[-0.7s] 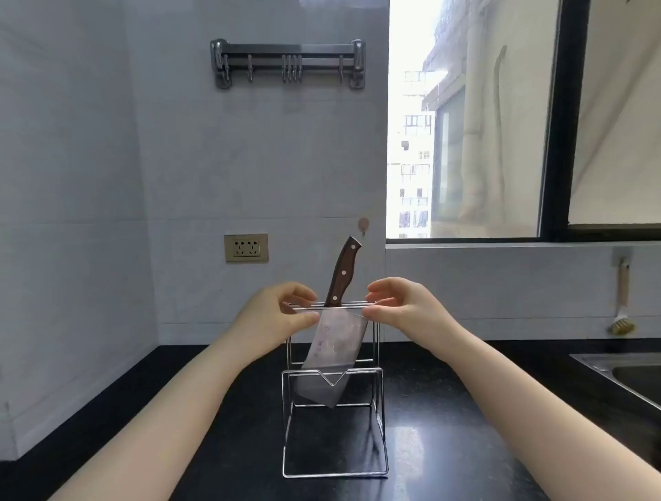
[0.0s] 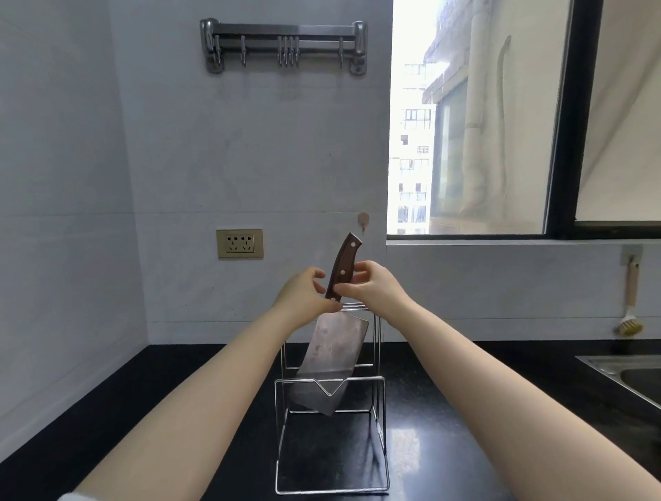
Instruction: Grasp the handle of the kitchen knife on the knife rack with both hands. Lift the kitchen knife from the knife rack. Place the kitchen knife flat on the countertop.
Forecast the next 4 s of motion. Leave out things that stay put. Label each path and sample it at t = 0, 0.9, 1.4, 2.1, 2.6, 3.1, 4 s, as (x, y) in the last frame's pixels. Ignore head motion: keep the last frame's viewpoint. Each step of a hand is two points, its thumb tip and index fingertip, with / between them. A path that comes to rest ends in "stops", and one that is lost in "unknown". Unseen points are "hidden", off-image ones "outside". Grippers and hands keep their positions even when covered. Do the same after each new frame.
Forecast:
steel cleaver with brown wooden handle: (336, 339) (340, 302) (353, 249) (381, 209) (418, 260) (464, 337) (498, 449)
left hand: (343, 304)/(326, 273) (346, 272)/(344, 267) (359, 212)/(355, 207) (395, 160)/(397, 152) (380, 269)/(365, 257) (399, 347)/(411, 344) (438, 433)/(456, 436)
right hand: (331, 286)/(345, 268) (332, 252)/(342, 246) (350, 192)/(356, 191) (385, 141)/(395, 136) (450, 186)/(459, 187) (510, 269)/(518, 278) (553, 409)/(568, 417)

